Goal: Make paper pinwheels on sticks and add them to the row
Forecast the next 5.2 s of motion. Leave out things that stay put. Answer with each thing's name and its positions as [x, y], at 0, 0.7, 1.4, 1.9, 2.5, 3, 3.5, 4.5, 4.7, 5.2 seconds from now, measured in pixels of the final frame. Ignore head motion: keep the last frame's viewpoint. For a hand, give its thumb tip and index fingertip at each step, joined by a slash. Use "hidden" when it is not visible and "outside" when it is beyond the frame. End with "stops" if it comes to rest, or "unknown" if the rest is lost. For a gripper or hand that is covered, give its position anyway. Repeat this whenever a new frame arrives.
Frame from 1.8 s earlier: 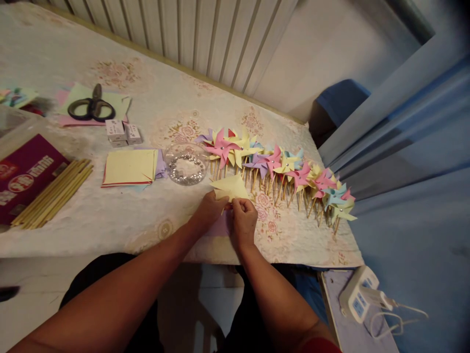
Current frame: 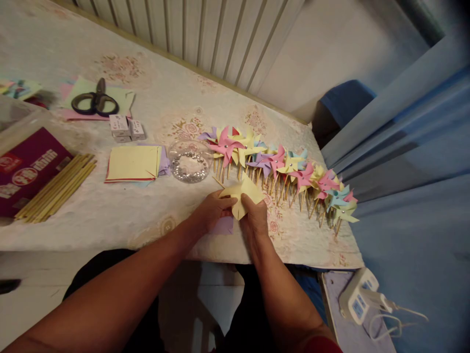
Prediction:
yellow paper pinwheel: [242, 195] [237, 194] [229, 184] [231, 184] [235, 188] [235, 188] [233, 186] [238, 205] [239, 205] [244, 190]
left hand: [240, 200]/[240, 194] [239, 198]/[239, 199] [227, 187]/[227, 190] [231, 192]/[228, 197] [234, 195]/[231, 203] [234, 195]/[228, 202] [231, 191]/[229, 197] [232, 211]/[234, 212] [235, 211]/[235, 211] [235, 193]/[237, 191]
right hand: [242, 194]/[243, 187] [238, 195]/[239, 189] [238, 203]/[237, 196] [233, 200]/[231, 202] [236, 197]/[237, 205] [236, 197]/[236, 205] [256, 195]/[253, 199] [235, 208]/[233, 202] [236, 208]/[235, 203] [242, 190]/[243, 184]

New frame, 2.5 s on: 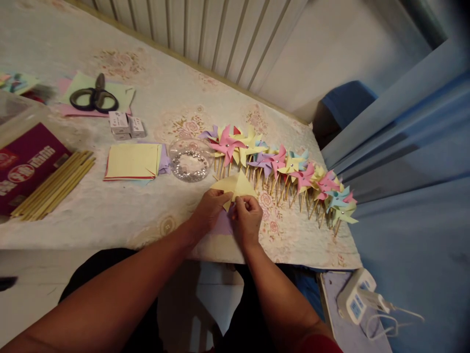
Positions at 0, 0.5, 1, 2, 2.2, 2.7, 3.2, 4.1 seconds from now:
yellow paper pinwheel: [236, 187] [236, 188] [234, 186] [239, 205] [240, 205] [245, 190] [234, 186] [226, 181]
left hand: [235, 195]/[232, 202] [235, 195]/[229, 202] [232, 190]/[230, 197] [233, 211]/[235, 212] [236, 211]/[236, 211] [236, 193]/[238, 191] [232, 189]/[231, 192] [223, 181]/[223, 182]
right hand: [237, 197]/[237, 204] [237, 197]/[237, 205] [257, 195]/[254, 199] [236, 208]/[234, 202] [236, 207]/[235, 202] [243, 190]/[244, 184] [230, 189]/[232, 181] [237, 198]/[237, 193]

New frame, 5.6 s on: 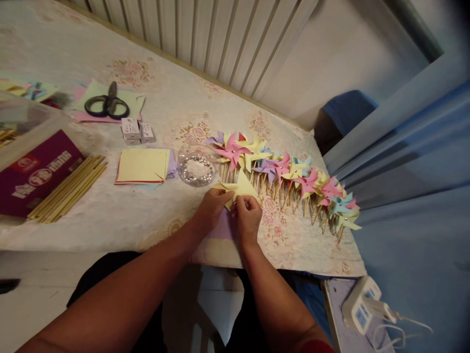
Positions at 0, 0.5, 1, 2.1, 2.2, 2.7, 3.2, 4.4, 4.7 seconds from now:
yellow paper pinwheel: [239, 188] [239, 189] [238, 188] [244, 207] [244, 207] [245, 198] [246, 194] [233, 190] [234, 190]
left hand: [236, 194]/[234, 199] [236, 194]/[233, 199] [235, 193]/[232, 199] [240, 208]/[241, 211] [239, 210]/[239, 213] [241, 194]/[241, 200] [245, 201]/[244, 198] [231, 188]/[231, 189] [232, 190]/[231, 192]
right hand: [238, 197]/[238, 205] [238, 196]/[237, 204] [237, 197]/[238, 202] [242, 208]/[242, 206] [240, 209]/[242, 207] [245, 200]/[247, 199] [248, 194]/[250, 189] [247, 204]/[248, 197] [238, 204]/[235, 202]

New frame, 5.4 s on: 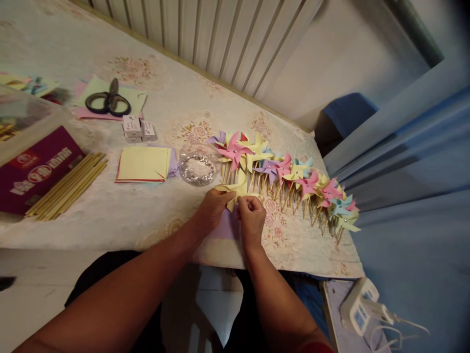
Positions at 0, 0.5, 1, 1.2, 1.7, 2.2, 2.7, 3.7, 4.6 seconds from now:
yellow paper pinwheel: [236, 189] [237, 190] [238, 190] [238, 190] [240, 194] [244, 198] [242, 198] [226, 223] [212, 225]
left hand: [237, 195]/[235, 194] [239, 195]/[235, 194] [240, 198]/[236, 197] [241, 197]/[237, 199] [240, 197]/[237, 202] [242, 203]/[243, 202] [244, 202]/[242, 203] [220, 224]/[220, 219] [206, 224]/[206, 219]
right hand: [241, 197]/[240, 204] [240, 196]/[241, 205] [241, 197]/[243, 206] [241, 197]/[242, 206] [254, 194]/[252, 197] [243, 202]/[240, 199] [243, 202]/[241, 200] [224, 164]/[225, 166] [196, 166]/[194, 169]

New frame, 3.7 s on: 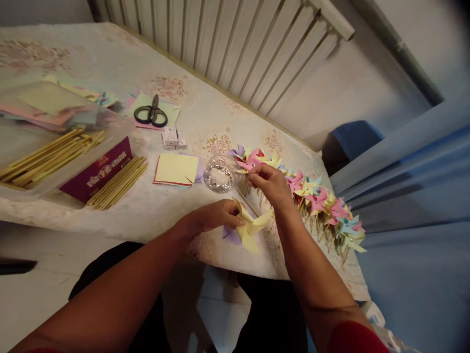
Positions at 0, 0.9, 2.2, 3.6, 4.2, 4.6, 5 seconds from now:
yellow paper pinwheel: [250, 227] [242, 227] [260, 206] [259, 203] stops
small metal thumbtack: hidden hidden hidden [275, 214] [258, 206] stops
left hand: [245, 227]/[243, 223] [237, 226]/[235, 221] [257, 208]/[256, 207] [258, 205]/[255, 206] [258, 208]/[253, 211] stops
right hand: [250, 176]/[250, 177] [217, 174]/[215, 176] [272, 231]/[266, 232] [278, 217]/[277, 219] [262, 209]/[259, 213] stops

